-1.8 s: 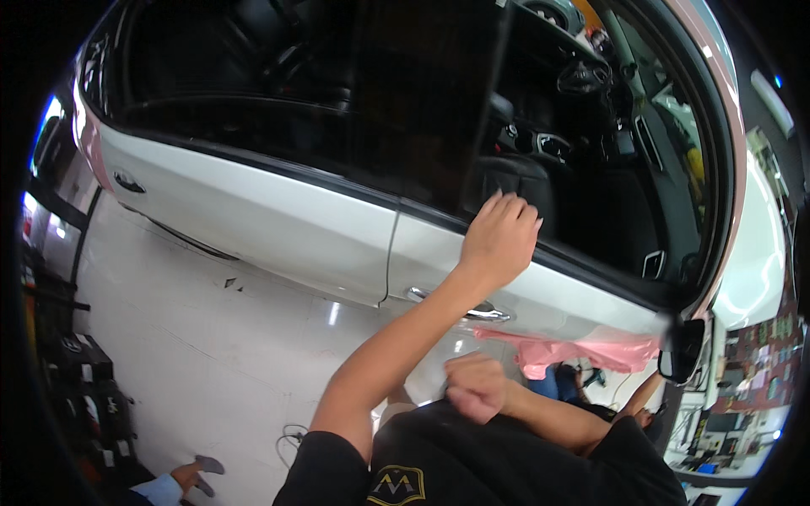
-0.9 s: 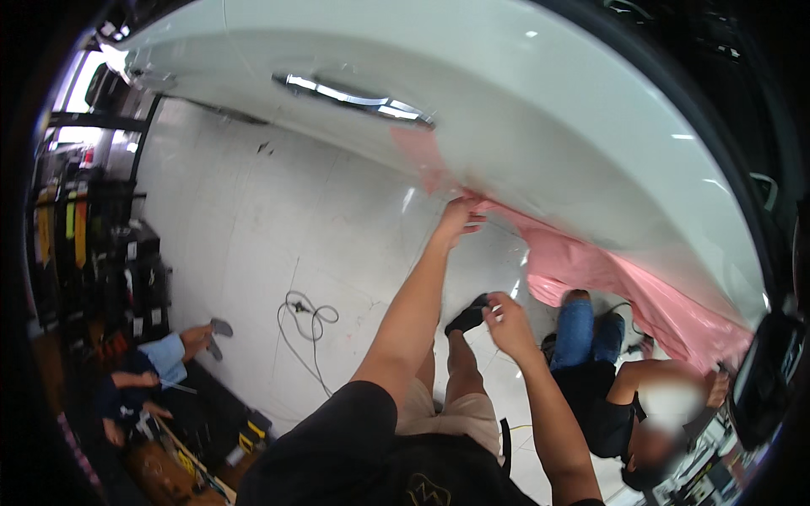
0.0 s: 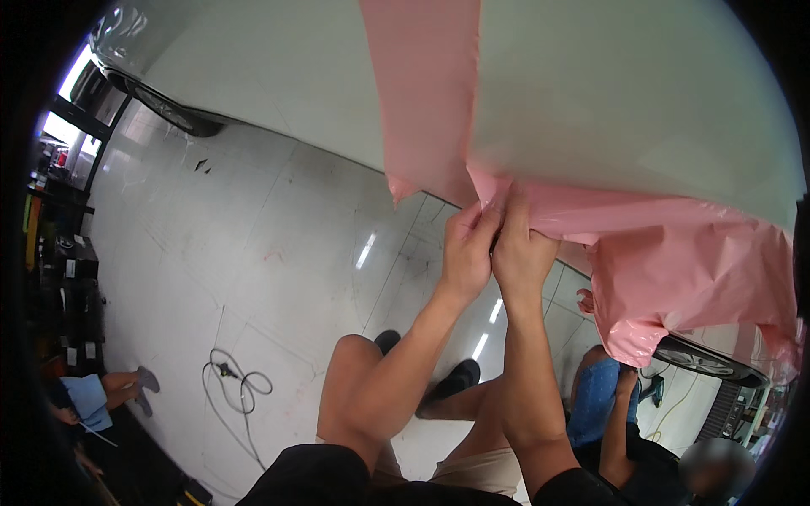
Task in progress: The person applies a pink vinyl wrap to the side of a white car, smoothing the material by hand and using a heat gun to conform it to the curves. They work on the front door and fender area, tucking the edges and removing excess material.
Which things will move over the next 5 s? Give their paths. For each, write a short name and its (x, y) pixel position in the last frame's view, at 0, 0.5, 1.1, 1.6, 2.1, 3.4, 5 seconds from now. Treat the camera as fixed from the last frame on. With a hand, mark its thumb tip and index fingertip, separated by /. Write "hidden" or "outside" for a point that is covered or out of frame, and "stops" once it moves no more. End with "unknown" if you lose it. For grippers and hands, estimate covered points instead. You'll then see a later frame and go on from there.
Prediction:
large pink vinyl wrap sheet: (658, 253) (684, 247) (699, 259) (706, 254) (697, 258) (692, 244) (669, 216)
left hand: (496, 207)/(515, 203) (474, 205)/(492, 226) (505, 161)/(510, 190) (501, 163)/(523, 180) (485, 190)/(514, 213) (493, 200)/(513, 205) (495, 191)/(501, 213)
right hand: (519, 188)/(508, 194) (529, 196)/(515, 201) (520, 178)/(508, 208) (517, 166)/(511, 187) (521, 207)/(520, 218) (505, 205)/(503, 210) (505, 183)/(498, 203)

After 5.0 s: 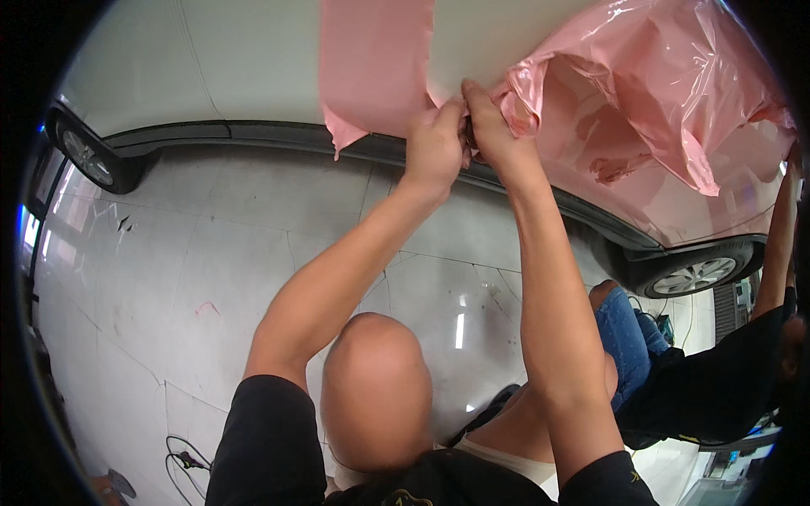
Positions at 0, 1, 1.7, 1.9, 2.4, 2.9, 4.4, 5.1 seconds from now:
large pink vinyl wrap sheet: (645, 70) (645, 66) (642, 69) (638, 65) (639, 61) (639, 71) (621, 67) (618, 93)
left hand: (460, 97)/(474, 122) (451, 104)/(456, 134) (449, 132)/(468, 163) (410, 136)/(440, 166) (442, 122)/(452, 142) (451, 147)/(467, 177) (424, 155)/(441, 174) (436, 147)/(451, 160)
right hand: (469, 84)/(466, 115) (468, 117)/(459, 127) (468, 113)/(463, 142) (452, 124)/(462, 139) (449, 132)/(451, 138) (464, 138)/(463, 150) (445, 141)/(438, 162) (452, 152)/(448, 177)

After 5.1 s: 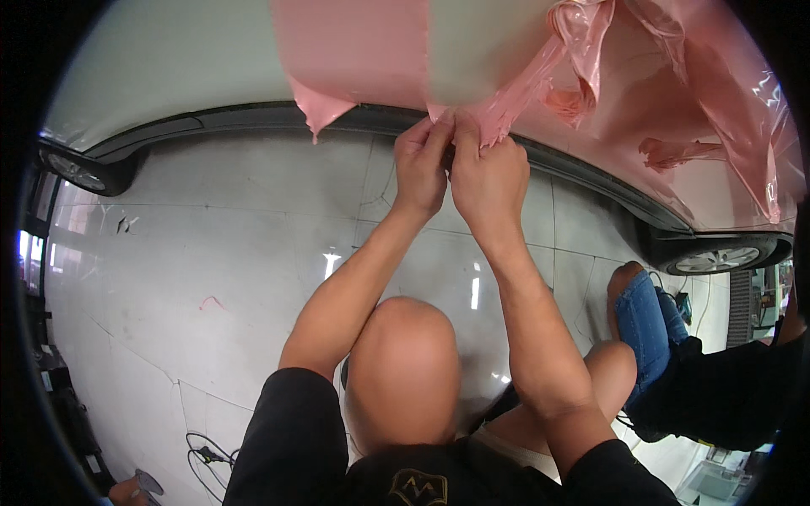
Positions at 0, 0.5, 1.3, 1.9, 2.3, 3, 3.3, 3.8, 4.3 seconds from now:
large pink vinyl wrap sheet: (671, 57) (672, 35) (646, 54) (639, 73) (624, 80) (610, 90) (610, 89) (590, 86) (608, 84)
left hand: (443, 111)/(462, 127) (440, 112)/(465, 116) (420, 102)/(391, 120) (422, 98)/(407, 108) (421, 103)/(411, 112) (418, 99)/(413, 105) (417, 103)/(403, 114) (412, 101)/(400, 106) (391, 111)/(381, 117)
right hand: (464, 118)/(459, 146) (453, 103)/(458, 132) (447, 111)/(438, 115) (442, 113)/(435, 116) (448, 111)/(439, 117) (445, 108)/(433, 114) (445, 109)/(434, 119) (440, 110)/(431, 120) (445, 110)/(443, 131)

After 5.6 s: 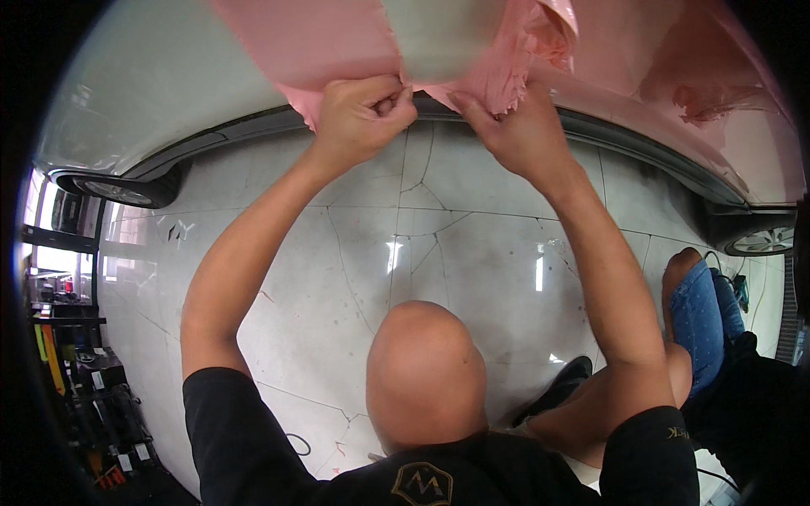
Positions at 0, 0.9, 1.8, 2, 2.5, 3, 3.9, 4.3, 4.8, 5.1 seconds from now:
large pink vinyl wrap sheet: (620, 51) (605, 29) (610, 14) (606, 9) (608, 27) (612, 32) (609, 31) (602, 46) (617, 17) (607, 33)
left hand: (408, 95)/(393, 106) (420, 87)/(422, 99) (419, 107)/(414, 112) (429, 90)/(432, 102) (425, 95)/(423, 99) (418, 99)/(410, 104) (432, 99)/(429, 106) (411, 99)/(409, 101) (508, 100)/(481, 109) (485, 109)/(472, 118)
right hand: (458, 95)/(470, 93) (441, 87)/(437, 89) (448, 101)/(452, 117) (431, 99)/(433, 109) (452, 96)/(451, 99) (461, 97)/(475, 99) (444, 91)/(446, 94) (464, 107)/(472, 100) (502, 127)/(507, 124) (491, 135)/(497, 137)

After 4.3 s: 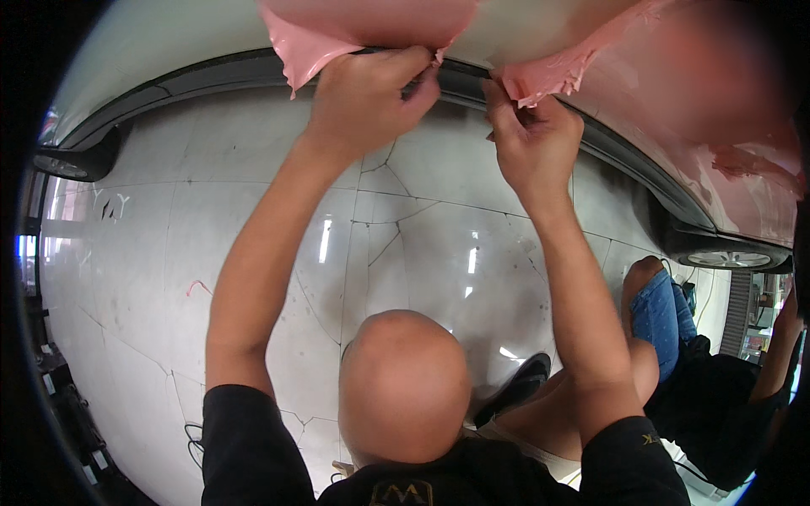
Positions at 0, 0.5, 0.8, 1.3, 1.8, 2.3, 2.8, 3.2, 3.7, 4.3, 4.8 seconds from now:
large pink vinyl wrap sheet: (658, 76) (672, 52) (650, 58) (670, 39) hidden hidden hidden hidden hidden hidden hidden
left hand: (425, 68)/(422, 70) (546, 97)/(505, 98) (517, 100)/(494, 106) (522, 158)/(503, 156) (534, 149)/(517, 141) (494, 75)/(515, 87) (512, 83)/(534, 96) (570, 115)/(589, 136) (589, 157)/(603, 163) unknown
right hand: (485, 92)/(494, 85) (520, 122)/(526, 120) (509, 130)/(513, 132) (610, 158)/(598, 148) (588, 73)/(585, 77) (609, 94)/(601, 118) (567, 71)/(559, 99) (637, 116)/(617, 125) (657, 163)/(633, 173) (674, 460)/(670, 424) unknown

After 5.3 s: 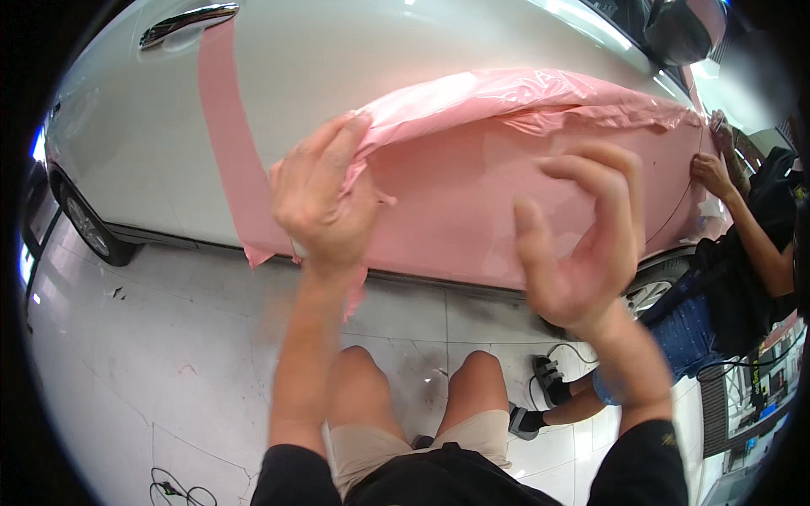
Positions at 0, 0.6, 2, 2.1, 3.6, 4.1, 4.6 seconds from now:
large pink vinyl wrap sheet: (494, 101) (501, 108) (531, 82) (532, 78) (461, 202) (432, 179) (455, 177)
left hand: (352, 162)/(362, 122) (435, 194)/(395, 95) (390, 138)/(385, 126) (390, 143)/(385, 130) (425, 191)/(406, 175) (420, 194)/(400, 160) (379, 221)/(347, 198)
right hand: (513, 209)/(534, 167) (453, 129)/(443, 111) (410, 138)/(402, 132) (411, 143)/(404, 136) (482, 213)/(434, 197) (438, 188)/(409, 149) (441, 183)/(434, 183)

